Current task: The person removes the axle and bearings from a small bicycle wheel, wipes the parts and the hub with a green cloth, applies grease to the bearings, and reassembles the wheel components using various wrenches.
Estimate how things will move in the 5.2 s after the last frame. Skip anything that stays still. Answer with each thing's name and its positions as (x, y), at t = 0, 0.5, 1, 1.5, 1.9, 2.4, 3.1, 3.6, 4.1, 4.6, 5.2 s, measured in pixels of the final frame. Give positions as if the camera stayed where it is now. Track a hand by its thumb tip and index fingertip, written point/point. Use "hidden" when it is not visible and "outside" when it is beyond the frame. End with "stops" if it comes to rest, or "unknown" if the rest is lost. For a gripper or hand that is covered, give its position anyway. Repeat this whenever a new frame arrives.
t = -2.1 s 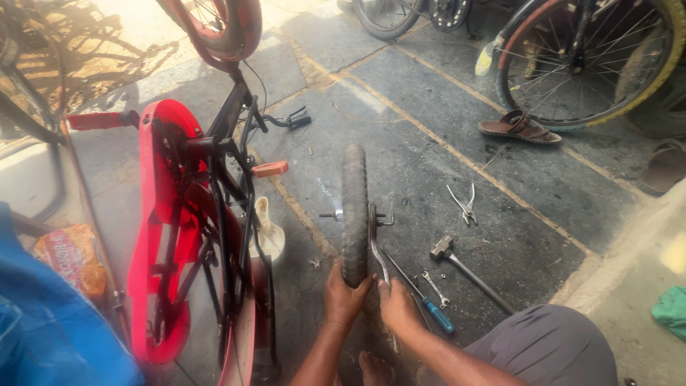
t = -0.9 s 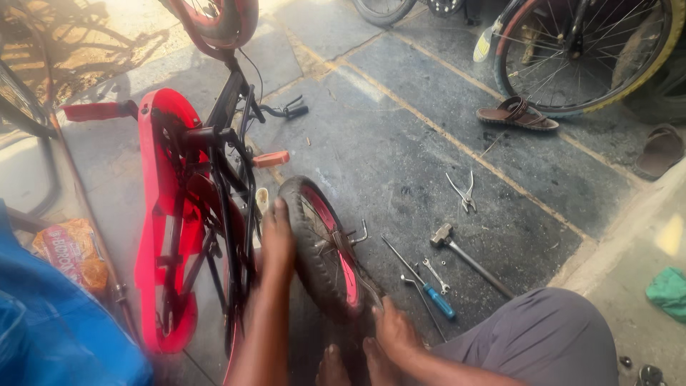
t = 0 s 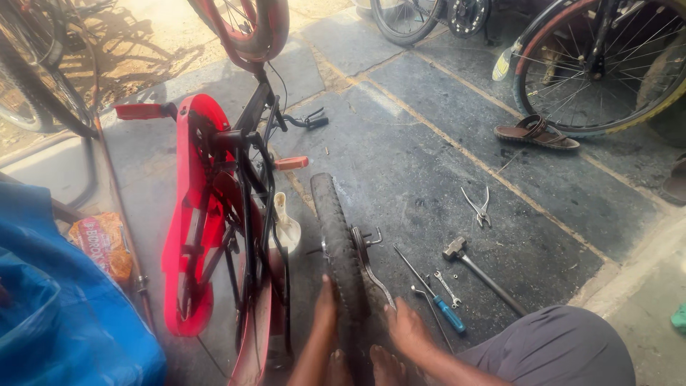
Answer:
small bicycle wheel with pink rim: (341, 247) (364, 237) (369, 231) (381, 241) (378, 242) (367, 250) (362, 262) (363, 258) (373, 255) (371, 260) (369, 265)
long metal wrench with clamp head: (377, 283) (396, 290) (423, 287) (424, 288) (422, 289) (415, 296) (406, 304) (412, 299) (414, 298) (416, 303) (412, 307)
left hand: (322, 275)/(336, 274) (348, 251)/(349, 251) (345, 236)/(364, 241) (318, 234)/(322, 229) (293, 256)/(312, 248) (334, 272)/(344, 273) (291, 217)/(299, 215) (338, 276)/(349, 279) (302, 233)/(327, 239) (353, 282)/(361, 284) (280, 215)/(305, 211)
right hand: (387, 307)/(396, 300) (391, 287)/(402, 277) (420, 300)/(411, 287) (423, 308)/(418, 301) (420, 311)/(416, 306) (415, 315)/(410, 308) (412, 321)/(403, 309) (413, 318)/(404, 307) (413, 313)/(407, 308) (416, 316)/(409, 310) (412, 319)/(408, 307)

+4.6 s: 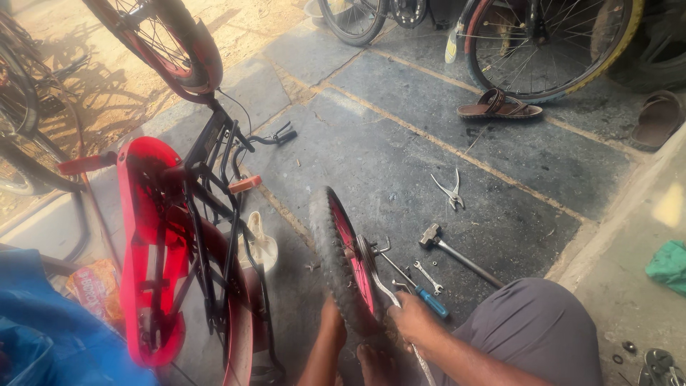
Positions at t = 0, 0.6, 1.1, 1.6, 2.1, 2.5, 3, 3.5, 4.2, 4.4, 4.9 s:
small bicycle wheel with pink rim: (346, 261) (340, 265) (345, 257) (343, 263) (336, 272) (345, 286) (350, 293) stops
long metal wrench with clamp head: (388, 294) (385, 298) (390, 291) (388, 292) (389, 287) (414, 251) (419, 216) (423, 249) stops
left hand: (335, 284)/(346, 284) (236, 236)/(267, 226) (329, 287)/(351, 287) (328, 270)/(348, 267) (288, 258)/(265, 256) (312, 311)/(284, 301) (317, 324)/(284, 317) (319, 326)/(284, 323) (316, 316)/(283, 305) (328, 304)/(310, 286) (348, 327)/(338, 300)
right hand: (391, 307)/(387, 301) (388, 310)/(385, 299) (390, 306)/(387, 299) (391, 308)/(388, 299) (389, 308)/(385, 306) (413, 263)/(416, 260) (396, 249)/(397, 227) (350, 288)/(345, 271) (348, 291)/(343, 271) stops

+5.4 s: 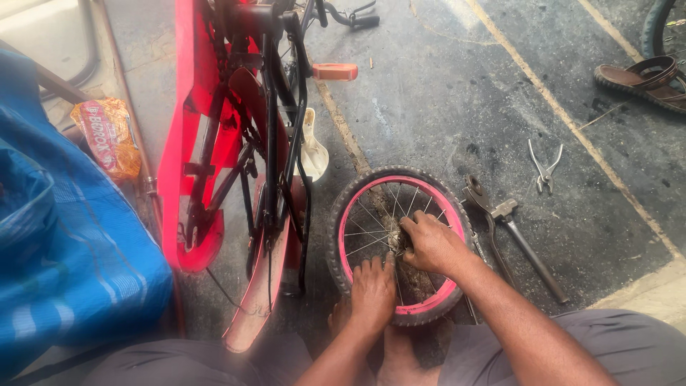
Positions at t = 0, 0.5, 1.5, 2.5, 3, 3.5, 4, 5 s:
dark round metal hub fitting: (406, 240) (410, 238) (445, 216) (425, 237) (426, 246) (492, 199) (624, 321) outside
right hand: (409, 254)/(406, 224) (413, 246)/(412, 223) (439, 222)/(441, 218) (419, 246)/(421, 235) (425, 234)/(424, 235) (501, 182)/(493, 180) outside outside

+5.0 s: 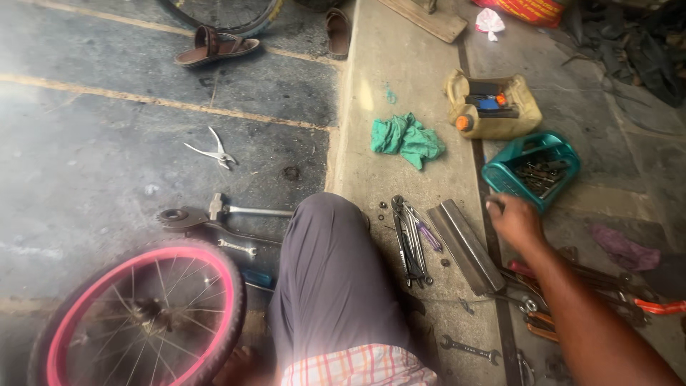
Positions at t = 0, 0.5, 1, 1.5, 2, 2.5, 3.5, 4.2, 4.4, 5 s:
small bicycle wheel with pink rim: (156, 326) (135, 335) outside (157, 382) outside outside outside stops
thin bent wire spoke: hidden hidden hidden (430, 194) (279, 215) (181, 309) (179, 333) (175, 327) (179, 317) (175, 306)
right hand: (488, 206)/(491, 201) (413, 215)/(415, 221) (427, 198)/(427, 193) (410, 165)/(404, 158) (229, 253)/(230, 264) (190, 357)/(194, 346) (194, 358)/(189, 353) (185, 355)/(187, 342) (195, 335)/(194, 327) (184, 341)/(189, 334)

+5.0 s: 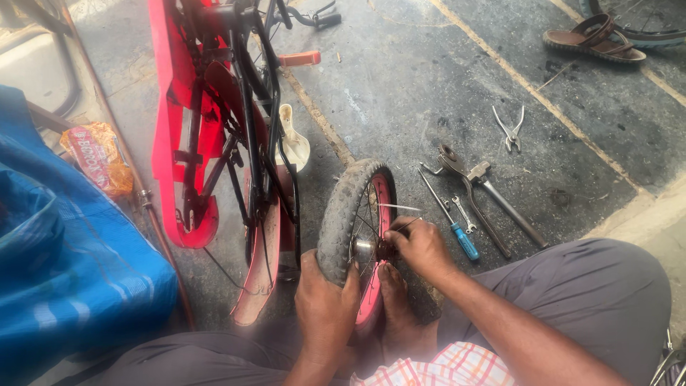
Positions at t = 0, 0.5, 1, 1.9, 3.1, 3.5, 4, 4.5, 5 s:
small bicycle wheel with pink rim: (358, 246) (356, 247) (359, 249) (360, 248) (359, 250) (360, 254) (358, 253) (372, 256) (391, 248)
thin bent wire spoke: (402, 207) (400, 208) (396, 219) (397, 231) (407, 217) (412, 215) (418, 212) stops
left hand: (353, 264)/(319, 251) (353, 266)/(318, 252) (355, 265)/(320, 252) (355, 266)/(320, 251) (355, 269)/(320, 252) (352, 271)/(316, 252) (351, 272)/(316, 253) (381, 136)/(309, 53) (422, 259)/(399, 189)
right hand: (390, 234)/(393, 233) (389, 237)/(392, 235) (390, 249)/(391, 243) (390, 253)/(393, 246) (391, 246)/(396, 243) (421, 221)/(436, 243) (389, 245)/(395, 240) (416, 258)/(416, 249) (424, 257)/(427, 254)

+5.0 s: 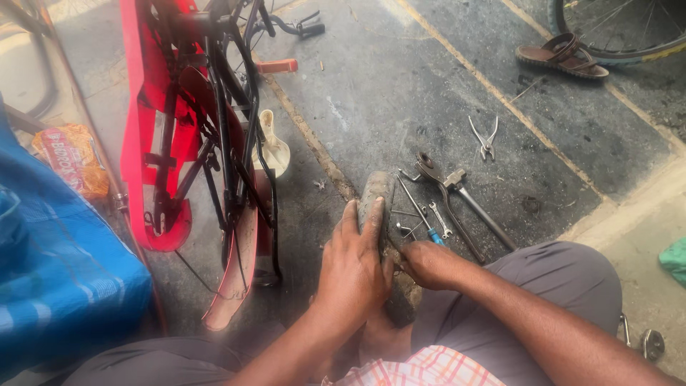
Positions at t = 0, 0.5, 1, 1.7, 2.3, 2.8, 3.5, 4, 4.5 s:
small bicycle wheel with pink rim: (372, 249) (350, 252) (341, 252) (334, 257) (332, 248) (333, 249) (335, 252) (347, 233) (340, 211)
small dark metal rings: hidden hidden (389, 241) (423, 175) (385, 82) stops
left hand: (399, 259)/(376, 190) (359, 238)/(337, 186) (342, 230)/(324, 184) (328, 233)/(310, 188) (323, 229)/(306, 187) (332, 231)/(314, 188) (336, 231)/(318, 187) (353, 225)/(332, 188) (342, 250)/(315, 222)
right hand: (406, 257)/(408, 255) (389, 268)/(385, 247) (392, 242)/(390, 240) (432, 190)/(426, 183) (369, 261)/(364, 234) (358, 250)/(362, 244) (403, 216)/(416, 219) (374, 261)/(368, 227) (339, 238)/(334, 221)

